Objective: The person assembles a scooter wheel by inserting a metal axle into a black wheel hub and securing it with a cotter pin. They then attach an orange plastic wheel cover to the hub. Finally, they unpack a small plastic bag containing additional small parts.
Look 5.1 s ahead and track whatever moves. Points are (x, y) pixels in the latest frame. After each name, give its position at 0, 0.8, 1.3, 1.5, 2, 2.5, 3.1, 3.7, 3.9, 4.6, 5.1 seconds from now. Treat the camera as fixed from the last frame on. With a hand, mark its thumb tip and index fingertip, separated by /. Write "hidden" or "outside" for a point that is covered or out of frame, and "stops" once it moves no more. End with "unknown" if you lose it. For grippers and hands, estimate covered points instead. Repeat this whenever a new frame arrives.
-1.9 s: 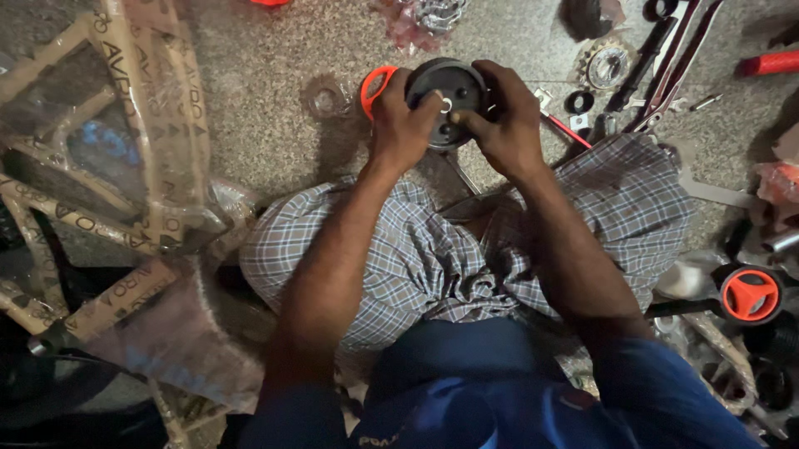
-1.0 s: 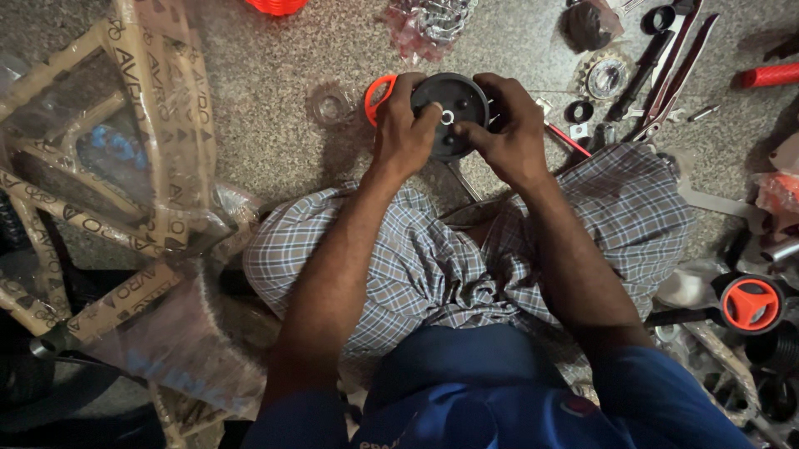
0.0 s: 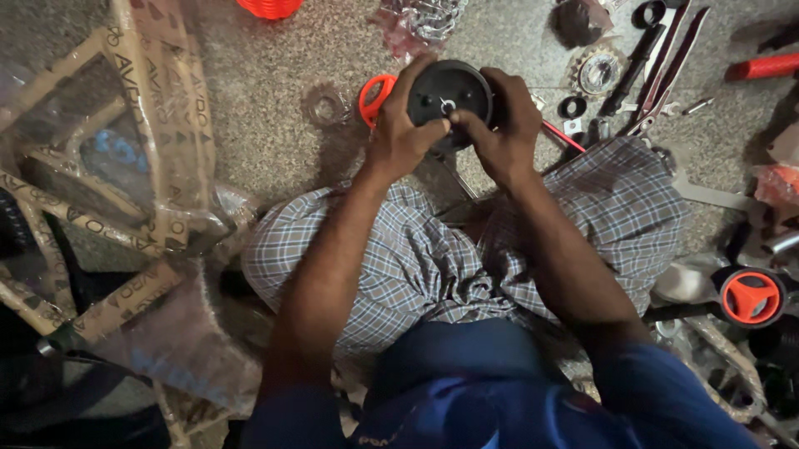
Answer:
black wheel with metal bracket: (449, 105) (450, 108) (430, 108) (429, 104) (428, 104) (430, 102) (432, 93) (434, 91) (438, 90) (443, 103) (448, 100)
metal pliers: hidden hidden hidden hidden hidden (486, 165) (466, 129) (458, 125) (475, 131) (460, 160) (462, 158)
left hand: (443, 123)/(430, 57) (450, 126)/(434, 56) (433, 117)/(410, 67) (433, 114)/(406, 65) (429, 114)/(409, 60) (432, 114)/(411, 64) (428, 110)/(411, 51) (430, 111)/(418, 55) (434, 109)/(419, 53) (432, 113)/(422, 61) (431, 115)/(429, 64)
right hand: (453, 115)/(483, 70) (463, 101)/(484, 71) (490, 116)/(497, 93) (459, 204)/(454, 188) (435, 202)/(440, 189) (477, 205)/(470, 159) (481, 160)/(480, 114) (486, 150)/(481, 117) (483, 150)/(486, 139) (472, 191)/(457, 174) (481, 185)/(461, 173)

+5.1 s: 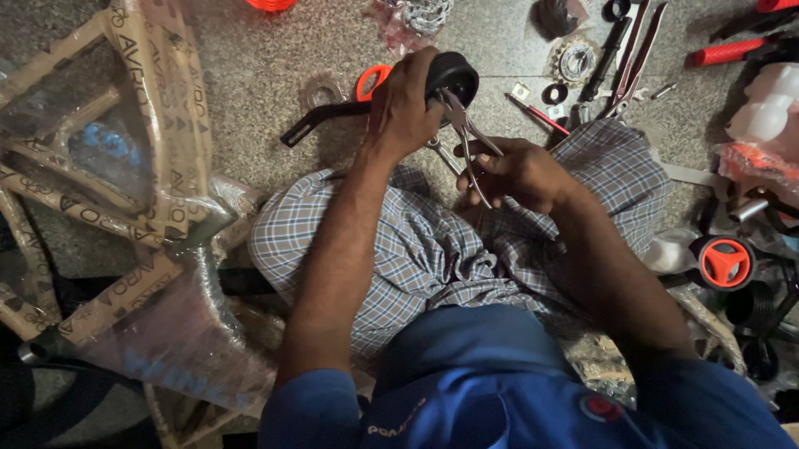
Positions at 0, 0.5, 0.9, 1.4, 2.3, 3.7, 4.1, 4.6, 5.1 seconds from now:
black wheel with metal bracket: (448, 84) (434, 83) (440, 84) (441, 84) (443, 76) (498, 141) (529, 149) (453, 95) (362, 11)
orange plastic wheel cover: (372, 85) (372, 85) (372, 85) (372, 85) (372, 85) (372, 85) (372, 85) (372, 85) (395, 83)
metal pliers: (466, 132) (453, 151) (455, 140) (460, 137) (454, 135) (440, 167) stops
left hand: (432, 99)/(431, 49) (429, 61)/(416, 37) (423, 66)/(419, 45) (432, 77)/(424, 54) (435, 73)/(427, 52) (456, 89)/(468, 109) (486, 161)/(487, 156) (421, 68)/(435, 60) (340, 11)/outside
right hand: (484, 158)/(462, 153) (461, 192)/(463, 172) (469, 175)/(454, 171) (463, 164)/(451, 160) (467, 156)/(445, 156) (518, 153)/(504, 130) (557, 169)/(533, 145) (528, 104)/(478, 106) (389, 110)/(377, 77)

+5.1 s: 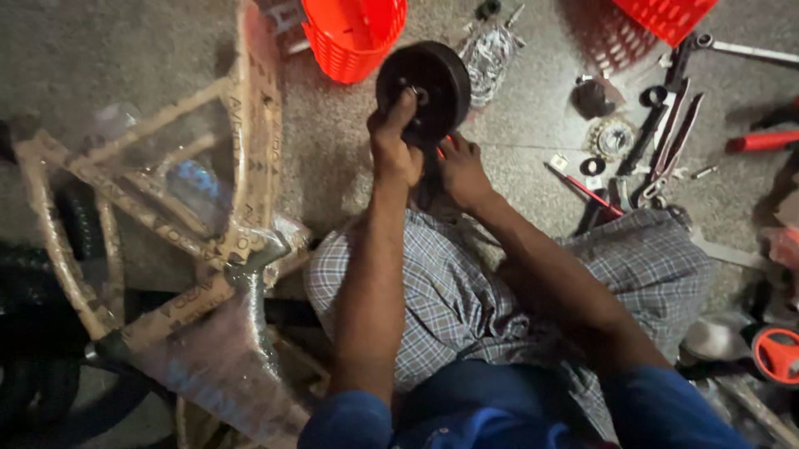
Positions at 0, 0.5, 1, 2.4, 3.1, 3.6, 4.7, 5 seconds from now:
black wheel with metal bracket: (423, 94) (464, 112) (472, 142) (482, 131) (487, 132) (494, 135) (479, 134) (485, 142)
orange plastic wheel cover: (444, 148) (554, 111) (481, 145) (490, 139) (490, 143) (493, 147) (481, 142) (489, 148)
left hand: (406, 95)/(409, 82) (428, 95)/(439, 88) (444, 129)/(450, 128) (483, 140)/(474, 135) (477, 130)/(483, 109) (481, 126)/(487, 109) (446, 116)/(479, 123) (461, 122)/(467, 146)
right hand: (437, 170)/(429, 143) (529, 155)/(562, 112) (477, 156)/(481, 129) (487, 154)/(491, 129) (522, 131)/(506, 115) (519, 135)/(512, 109) (483, 150)/(497, 129) (485, 156)/(495, 132)

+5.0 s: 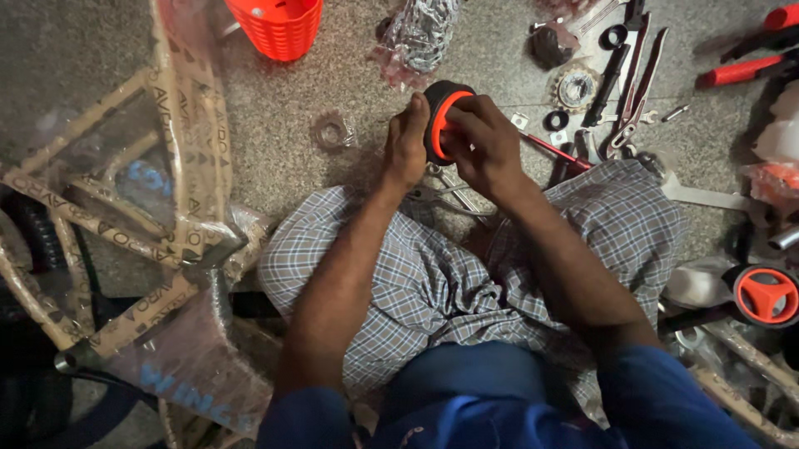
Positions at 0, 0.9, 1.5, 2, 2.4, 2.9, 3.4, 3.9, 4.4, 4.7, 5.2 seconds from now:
black wheel with metal bracket: (444, 120) (445, 123) (446, 125) (454, 127) (457, 128) (452, 107) (464, 141) (470, 116) (465, 152) (458, 158) (459, 151)
orange plastic wheel cover: (452, 125) (456, 129) (454, 131) (458, 135) (459, 134) (457, 110) (469, 148) (474, 120) (469, 161) (463, 175) (463, 155)
left hand: (417, 101)/(431, 125) (429, 113)/(451, 110) (445, 119)/(435, 95) (439, 120)/(447, 96) (438, 120)/(445, 95) (445, 122)/(434, 79) (457, 149)/(454, 114) (453, 130)/(450, 112) (464, 158)/(445, 126) (455, 166)/(443, 135) (466, 155)/(443, 127)
right hand: (443, 136)/(449, 111) (451, 132)/(463, 122) (458, 129)/(472, 110) (485, 118)/(466, 99) (476, 120)/(470, 97) (485, 104)/(477, 95) (476, 132)/(469, 107) (497, 97)/(478, 88) (461, 140)/(457, 107) (451, 154)/(447, 119) (462, 119)/(455, 111)

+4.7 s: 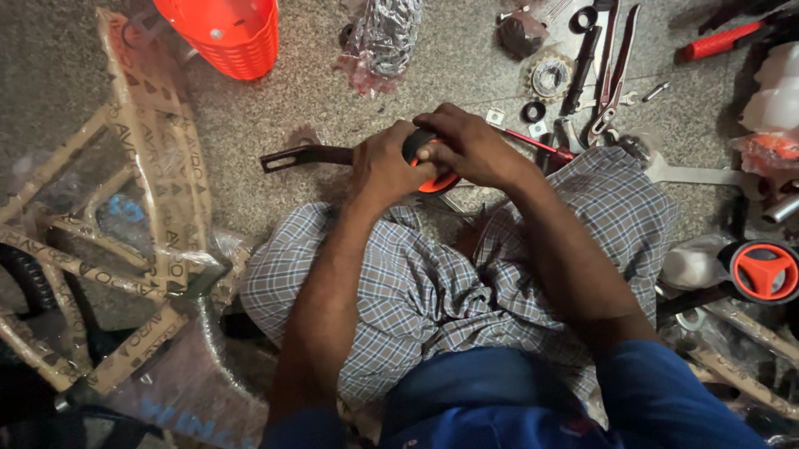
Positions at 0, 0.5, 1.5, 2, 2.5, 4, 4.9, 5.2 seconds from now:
black wheel with metal bracket: (431, 158) (431, 148) (449, 116) outside hidden outside stops
orange plastic wheel cover: (437, 175) (435, 152) (453, 126) outside hidden outside stops
left hand: (432, 165)/(416, 135) (440, 154)/(415, 127) (441, 152)/(426, 105) (424, 139)/(406, 116) (424, 145)/(405, 127) (351, 89)/(340, 83) (372, 98)/(366, 89) (281, 97)/(271, 71)
right hand: (425, 154)/(418, 119) (433, 117)/(426, 109) (479, 118)/(485, 86) outside unknown

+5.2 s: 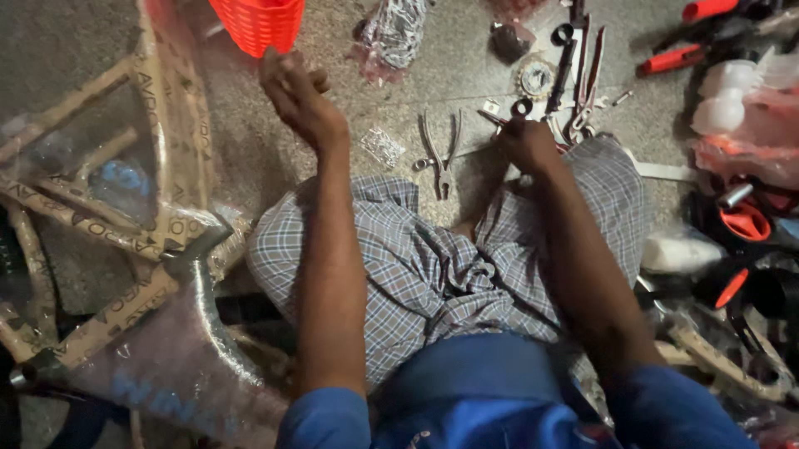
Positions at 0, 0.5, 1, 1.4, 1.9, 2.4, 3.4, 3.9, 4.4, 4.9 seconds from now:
plastic bag of shiny metal parts: (395, 35) (395, 35) (395, 35) (395, 35) (395, 35) (395, 35) (389, 24) (388, 39) (424, 58) (432, 72)
small plastic bag with dark contents: (511, 40) (511, 40) (511, 40) (511, 40) (511, 40) (511, 40) (511, 40) (511, 40) (511, 40) (508, 87)
left hand: (291, 58)/(281, 43) (329, 50)/(337, 50) (353, 51)/(358, 53) (368, 67)/(366, 66) (353, 63)/(352, 63) (330, 73)/(330, 63) (386, 62)/(364, 45) (385, 74)/(374, 63) (419, 107)/(422, 94) (435, 175)/(431, 162)
right hand: (497, 142)/(501, 136) (447, 234)/(441, 227) (444, 228)/(443, 221) (442, 226)/(445, 220) (453, 162)/(458, 158) (420, 158)/(421, 151) (424, 137)/(424, 133) (425, 136)/(425, 131) (488, 78)/(506, 34) (480, 90)/(488, 73)

